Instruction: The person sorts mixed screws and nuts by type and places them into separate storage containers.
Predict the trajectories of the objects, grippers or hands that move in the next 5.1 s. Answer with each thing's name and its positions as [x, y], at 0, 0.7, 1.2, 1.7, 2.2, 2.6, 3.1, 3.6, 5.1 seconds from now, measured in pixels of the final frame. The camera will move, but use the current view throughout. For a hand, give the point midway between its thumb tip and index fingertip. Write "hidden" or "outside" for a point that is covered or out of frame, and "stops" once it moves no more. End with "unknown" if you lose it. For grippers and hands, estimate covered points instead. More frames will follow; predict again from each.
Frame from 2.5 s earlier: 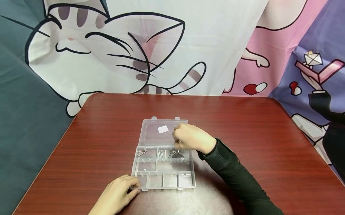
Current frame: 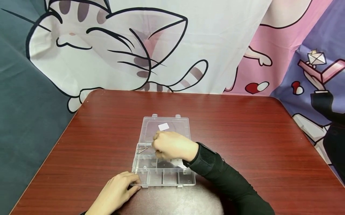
right hand: [156, 153] [185, 144] [205, 143] [215, 153] [220, 166] [221, 168] [220, 168] [221, 168] [209, 150]

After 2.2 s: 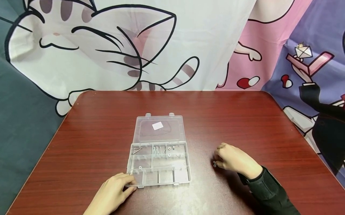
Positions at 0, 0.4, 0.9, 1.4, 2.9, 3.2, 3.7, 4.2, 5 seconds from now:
right hand: [214, 163] [215, 165] [215, 164] [216, 164] [203, 147] [196, 144] [184, 141] [168, 145] [141, 160]

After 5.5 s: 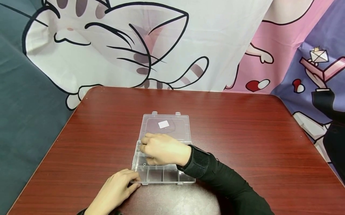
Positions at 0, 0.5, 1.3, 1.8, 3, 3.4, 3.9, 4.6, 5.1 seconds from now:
right hand: [144, 156] [146, 155] [179, 140] [195, 138] [214, 146] [218, 156] [218, 163] stops

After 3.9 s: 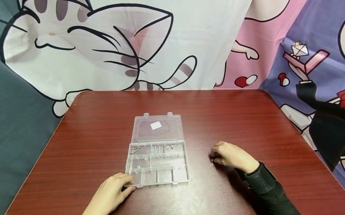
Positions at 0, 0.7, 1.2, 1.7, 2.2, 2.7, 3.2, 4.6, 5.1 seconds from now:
small silver hex nut: [212, 160] [212, 159] hidden hidden hidden hidden hidden [139, 165] [139, 165]
right hand: [211, 160] [210, 160] [209, 159] [208, 152] [195, 144] [174, 142] [155, 146] [134, 158] [144, 149]

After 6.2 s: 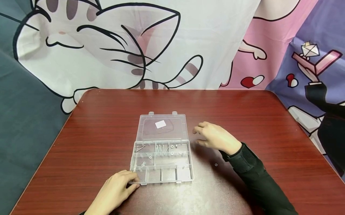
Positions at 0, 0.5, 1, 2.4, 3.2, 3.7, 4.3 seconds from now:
right hand: [192, 139] [204, 146] [210, 157] [213, 165] [215, 166] [216, 163] [206, 152]

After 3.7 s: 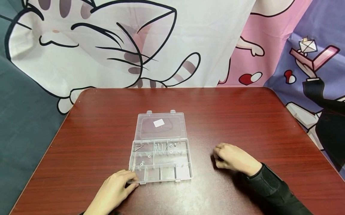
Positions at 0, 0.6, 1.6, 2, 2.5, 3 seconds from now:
right hand: [215, 161] [205, 150] [171, 146] [154, 149] [142, 154] unknown

